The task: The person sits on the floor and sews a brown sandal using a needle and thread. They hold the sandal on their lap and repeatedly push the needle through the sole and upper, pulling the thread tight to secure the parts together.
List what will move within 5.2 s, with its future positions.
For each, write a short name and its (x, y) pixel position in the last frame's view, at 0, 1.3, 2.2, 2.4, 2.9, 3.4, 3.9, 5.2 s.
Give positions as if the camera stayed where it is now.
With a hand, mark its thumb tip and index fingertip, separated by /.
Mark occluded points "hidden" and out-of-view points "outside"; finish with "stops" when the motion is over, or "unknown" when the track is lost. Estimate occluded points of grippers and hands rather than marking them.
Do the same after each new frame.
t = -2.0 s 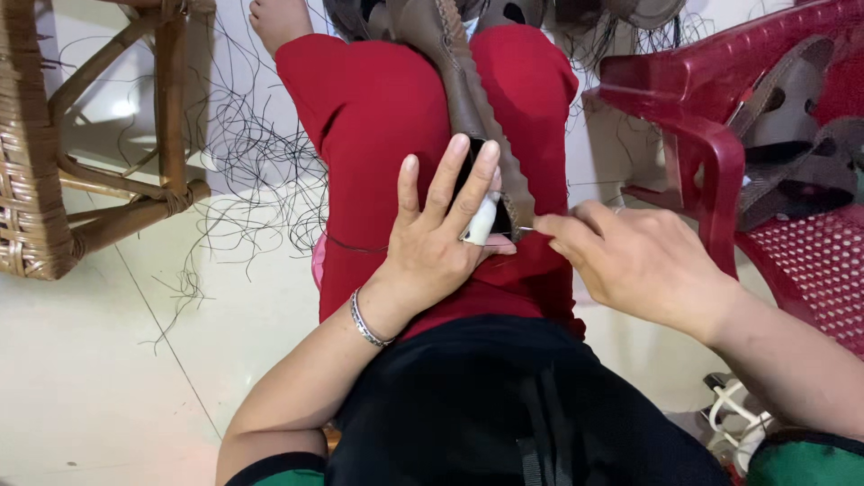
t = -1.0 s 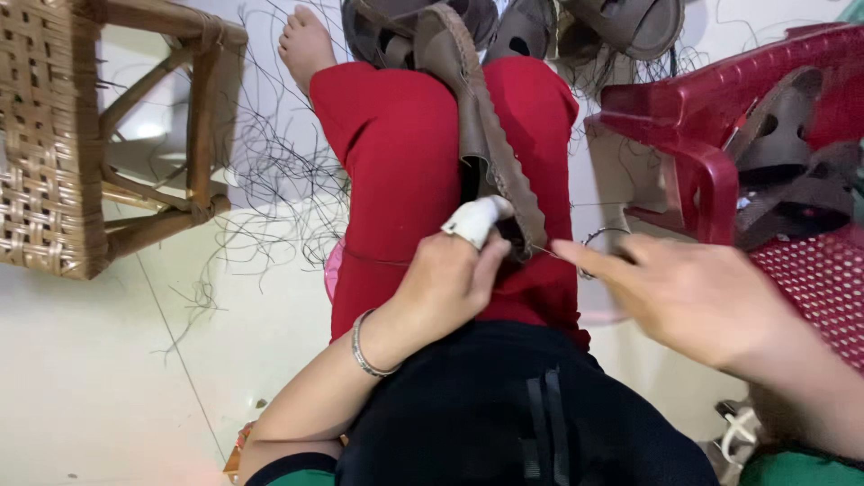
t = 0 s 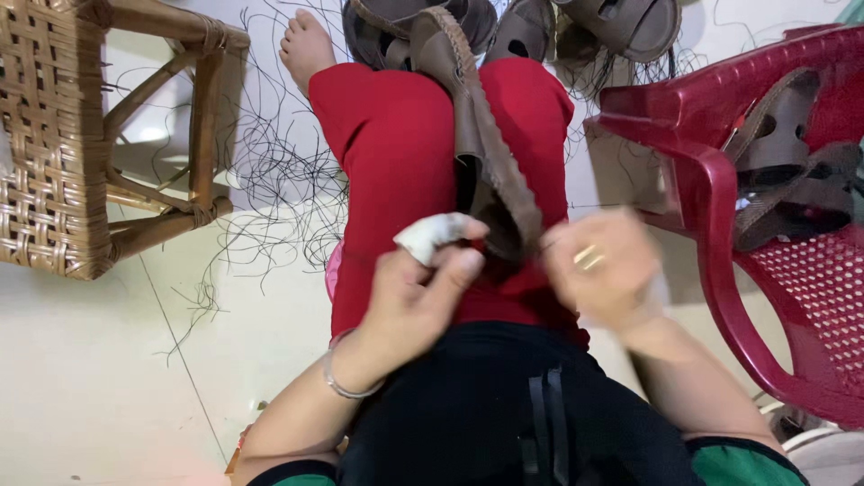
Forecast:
sewing awl needle with wooden handle: (578, 257) (597, 273) (568, 239) (571, 239) (534, 236) (532, 238) (549, 237) hidden
dark sewing thread: (506, 251) (526, 257) (502, 246) (503, 244) (380, 238) (386, 261) (402, 252) (470, 272)
left hand: (479, 262)/(480, 230) (512, 250)/(506, 240) (516, 271)/(493, 196) (528, 260)/(503, 191) (519, 264)/(505, 208) (501, 302)/(474, 311) (510, 262)/(512, 227) (461, 301)/(421, 314)
right hand: (572, 235)/(565, 239) (562, 249)/(550, 278) (581, 260)/(536, 234) (595, 263)/(540, 235) (531, 245)/(531, 229) (542, 239)/(531, 224) (563, 273)/(538, 231) outside

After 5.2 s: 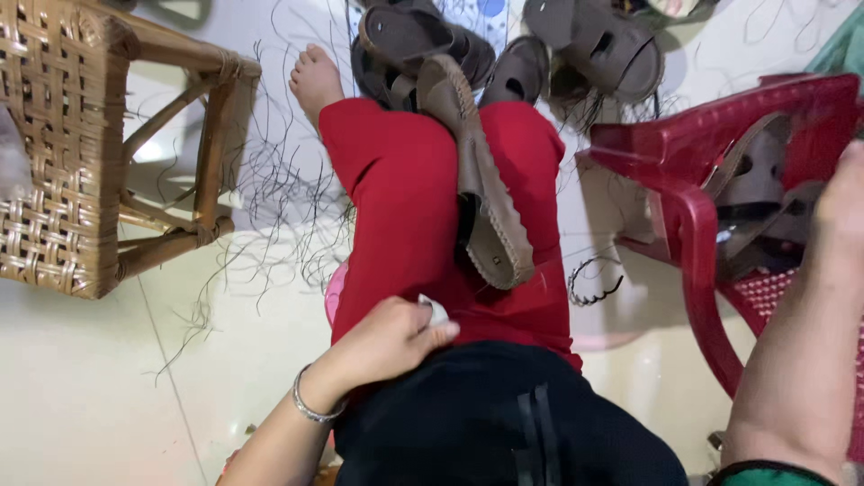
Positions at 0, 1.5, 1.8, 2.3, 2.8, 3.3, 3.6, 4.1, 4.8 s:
sewing awl needle with wooden handle: hidden hidden (557, 265) (559, 257) (525, 264) (525, 262) (526, 260) (558, 258) (579, 276)
dark sewing thread: (466, 297) (423, 265) (461, 270) (385, 265) (380, 270) (392, 275) (409, 267) (392, 267) (525, 278)
left hand: (458, 325)/(419, 338) (183, 246)/(190, 263) (420, 254)/(394, 206) (526, 280)/(493, 209) (494, 275)/(485, 275) (505, 318)/(501, 307) (505, 353)/(512, 340) (495, 273)/(494, 223) (488, 253)/(492, 235)
right hand: (849, 140)/(849, 136) (605, 269)/(577, 221) (570, 280)/(528, 251) (586, 270)/(533, 250) (530, 269)/(521, 250) (534, 269)/(518, 244) (535, 265)/(519, 246) (564, 273)/(536, 257) (542, 273)/(575, 320)

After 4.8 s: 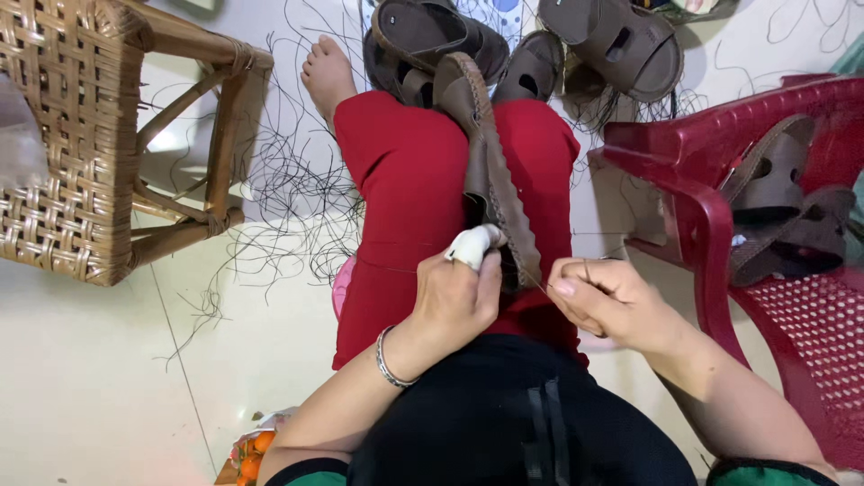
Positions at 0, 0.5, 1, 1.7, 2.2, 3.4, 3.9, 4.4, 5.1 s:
brown sandal: (490, 170) (489, 171) (489, 171) (489, 171) (491, 170) (501, 154) (497, 165) (497, 156) (492, 145)
sewing awl needle with wooden handle: (589, 281) (589, 274) (589, 269) (597, 248) (531, 220) (645, 226) (559, 271) (567, 264) (531, 264)
dark sewing thread: (533, 281) (536, 239) (468, 240) (457, 248) (421, 259) (437, 269) (502, 274) (505, 263) (389, 269)
left hand: (497, 253)/(502, 235) (467, 268)/(468, 262) (381, 216)/(429, 207) (399, 204)/(416, 194) (259, 237)/(276, 238) (327, 229)/(286, 197) (523, 293)/(493, 209) (526, 286)/(500, 215) (519, 291)/(505, 229)
right hand: (550, 277)/(583, 325) (614, 197)/(620, 215) (555, 267)/(542, 229) (584, 207)/(573, 247) (503, 211)/(513, 190) (652, 196)/(662, 148) (571, 285)/(538, 262) (597, 278)/(540, 256) (529, 268)/(531, 258)

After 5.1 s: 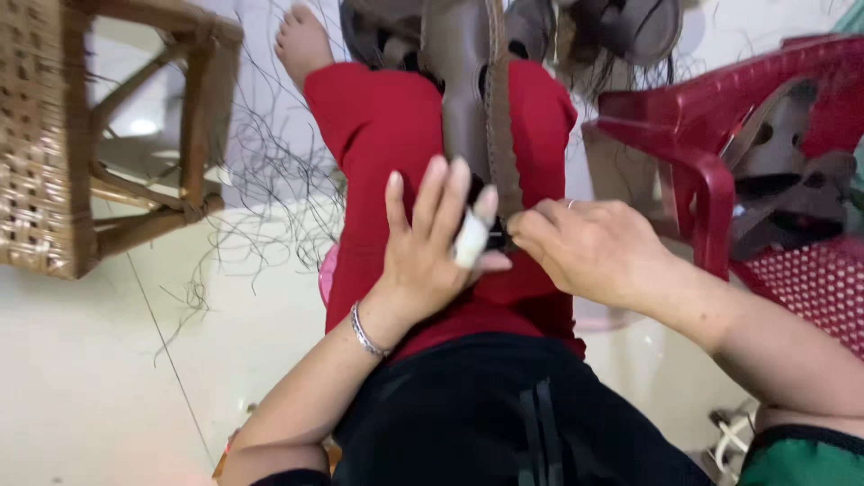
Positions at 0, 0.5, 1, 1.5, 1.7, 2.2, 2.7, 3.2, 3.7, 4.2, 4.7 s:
sewing awl needle with wooden handle: (524, 235) (526, 229) (566, 229) (596, 233) (585, 234) (586, 232) (589, 247) (575, 250) (585, 236) (594, 222) (574, 230)
dark sewing thread: (371, 246) (387, 245) (379, 257) (533, 237) (537, 235) (536, 238) (527, 246) (521, 244) (496, 240) (508, 233) (425, 219)
left hand: (512, 264)/(495, 197) (509, 282)/(511, 273) (494, 241)/(500, 199) (502, 228)/(498, 196) (496, 223)/(491, 187) (494, 228)/(489, 188) (496, 225)/(488, 188) (494, 210)/(484, 206) (481, 246)/(478, 214) (443, 236)/(475, 216) (281, 151)/(326, 165)
right hand: (522, 240)/(523, 229) (536, 235)/(520, 214) (589, 248)/(542, 228) (576, 219)/(564, 234) (577, 215)/(561, 236) (575, 212)/(553, 220) (546, 243)/(544, 244) (556, 225)/(557, 266) (529, 232)/(526, 231) (573, 204)/(577, 164) (567, 183)/(556, 228)

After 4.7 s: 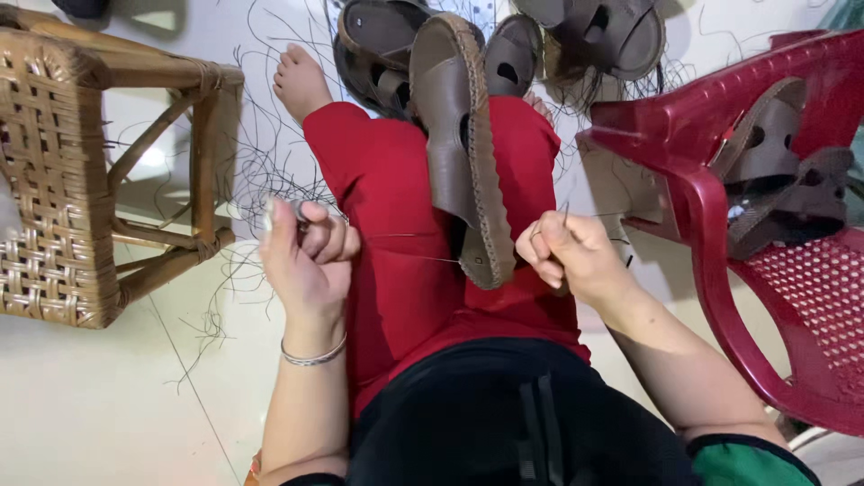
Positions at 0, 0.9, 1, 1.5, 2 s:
sewing awl needle with wooden handle: (562, 257) (549, 247) (550, 247) (525, 252) (511, 254)
dark sewing thread: (419, 254) (465, 268) (481, 266) (366, 270) (390, 281)
left hand: (280, 199)/(323, 209) (466, 278)/(419, 214) (503, 289)/(467, 216) (515, 273)/(482, 213) (496, 301)/(482, 310)
right hand: (551, 212)/(545, 254) (558, 264)/(517, 246) (566, 278)/(519, 245) (529, 255)/(523, 250) (516, 259)/(516, 239)

